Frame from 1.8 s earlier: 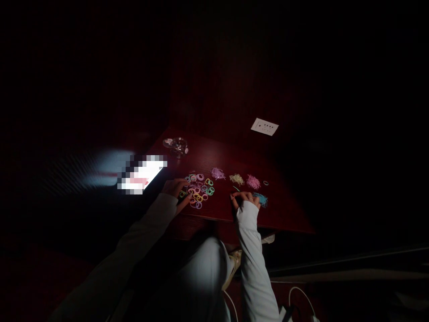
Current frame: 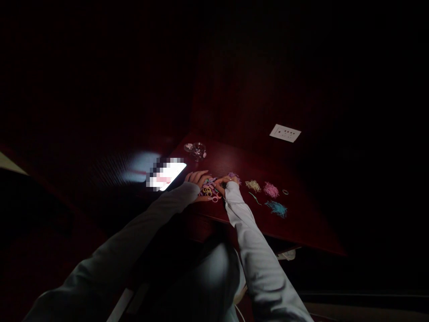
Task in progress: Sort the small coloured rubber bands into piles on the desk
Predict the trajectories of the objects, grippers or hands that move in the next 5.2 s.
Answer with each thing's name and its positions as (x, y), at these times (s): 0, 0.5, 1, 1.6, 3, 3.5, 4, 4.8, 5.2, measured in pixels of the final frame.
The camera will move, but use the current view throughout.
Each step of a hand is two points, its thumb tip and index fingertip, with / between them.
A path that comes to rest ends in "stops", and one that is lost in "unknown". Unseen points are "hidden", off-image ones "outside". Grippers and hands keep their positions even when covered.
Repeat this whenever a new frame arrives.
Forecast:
small pink rubber band: hidden hidden hidden (219, 178) (278, 191) hidden hidden hidden hidden
small purple rubber band: hidden hidden hidden hidden hidden hidden (218, 181) (237, 175) (233, 175)
left hand: (210, 197)/(210, 178) (212, 173)/(215, 169) (216, 181)/(220, 175) (214, 175)/(213, 178) (214, 178)/(213, 179) (213, 176)/(213, 177) stops
right hand: (213, 180)/(214, 184) (217, 177)/(217, 179) (216, 179)/(216, 181) (218, 175)/(214, 181) (281, 186)/(282, 189) (218, 176)/(215, 176) (218, 177)/(216, 180) (237, 175)/(238, 175) (233, 178)/(232, 177)

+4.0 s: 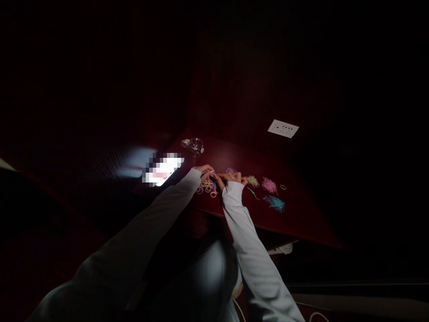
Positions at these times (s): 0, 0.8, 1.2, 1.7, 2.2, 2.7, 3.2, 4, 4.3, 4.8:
small purple rubber band: (217, 176) (235, 171) (232, 170) hidden hidden hidden hidden hidden hidden hidden
left hand: (211, 172)/(213, 174) (213, 174)/(213, 174) (213, 173)/(214, 171) (212, 172)/(215, 163) (211, 170)/(215, 163) (202, 169)/(211, 172) (205, 170)/(209, 174) (207, 175)/(211, 178) (207, 174)/(210, 178) (209, 181)/(214, 183)
right hand: (216, 173)/(214, 176) (235, 171)/(236, 171) (232, 173)/(230, 173) (211, 176)/(210, 175) (216, 172)/(216, 176) (237, 172)/(236, 173) (217, 184)/(217, 182) (216, 179)/(215, 181) (216, 182)/(214, 182) (219, 182)/(217, 181)

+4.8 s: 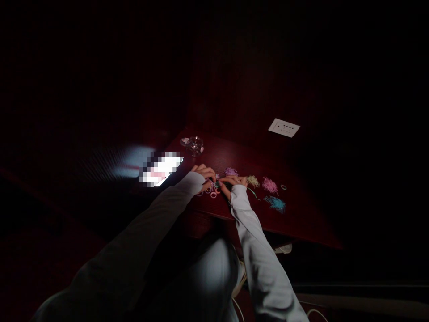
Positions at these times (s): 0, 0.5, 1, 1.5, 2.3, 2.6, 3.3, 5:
left hand: (209, 181)/(215, 183) (207, 177)/(213, 179) (207, 177)/(213, 178) (208, 176)/(213, 177) (211, 173)/(211, 177) (209, 172)/(210, 175) (211, 175)/(210, 178) (201, 165)/(203, 170)

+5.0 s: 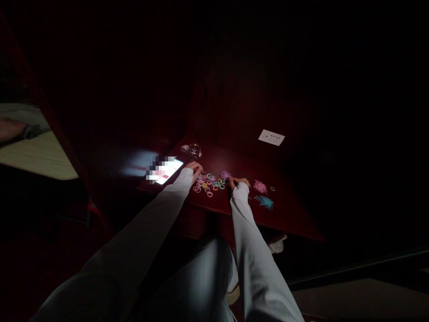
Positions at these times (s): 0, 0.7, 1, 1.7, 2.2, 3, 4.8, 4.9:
right hand: (230, 177)/(229, 180) (224, 182)/(226, 183) (222, 186)/(223, 187) (220, 182)/(220, 183) (220, 183)/(218, 183) (232, 171)/(231, 176) stops

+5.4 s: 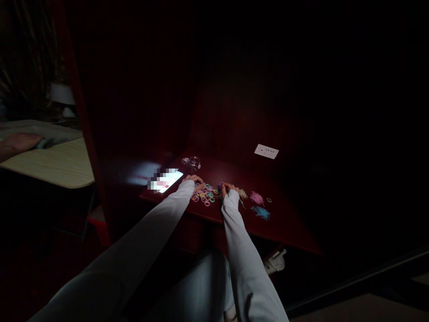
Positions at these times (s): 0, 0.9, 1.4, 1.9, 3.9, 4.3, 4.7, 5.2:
left hand: (202, 185)/(202, 186) (202, 175)/(199, 179) (204, 177)/(199, 180) (203, 177)/(199, 179) (220, 184)/(217, 184) (220, 184)/(218, 184) (223, 178)/(220, 178) (223, 177)/(223, 178)
right hand: (224, 186)/(222, 185) (204, 186)/(203, 185) (201, 187)/(201, 189) (209, 181)/(210, 184) (238, 181)/(231, 182) (237, 181)/(230, 182) (233, 180)/(228, 181) (235, 182)/(230, 185)

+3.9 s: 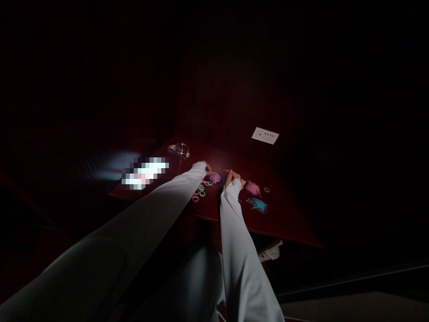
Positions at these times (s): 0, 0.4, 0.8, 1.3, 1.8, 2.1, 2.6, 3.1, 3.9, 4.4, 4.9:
heap of mixed-colour rubber bands: (202, 190) (202, 190) (202, 190) (202, 190) (202, 190) (195, 187) (193, 189) stops
small pink rubber band: (228, 171) (228, 171) (225, 170) (227, 171) (255, 186) hidden hidden hidden hidden hidden hidden
left hand: (213, 174)/(210, 173) (213, 174)/(210, 173) (216, 167)/(213, 167) (216, 167)/(216, 167) (193, 184)/(197, 175) (196, 194)/(193, 173) (196, 193)/(199, 180) (196, 192)/(197, 182) (185, 175)/(187, 169) (183, 173)/(183, 168) (185, 175)/(184, 172)
right hand: (232, 170)/(224, 171) (232, 170)/(224, 171) (227, 169)/(222, 171) (230, 171)/(224, 175) (256, 177)/(254, 184) (213, 186)/(214, 178) (202, 193)/(199, 186) (206, 182)/(205, 180) (212, 195)/(207, 192) (209, 190)/(208, 194) (219, 184)/(216, 187)

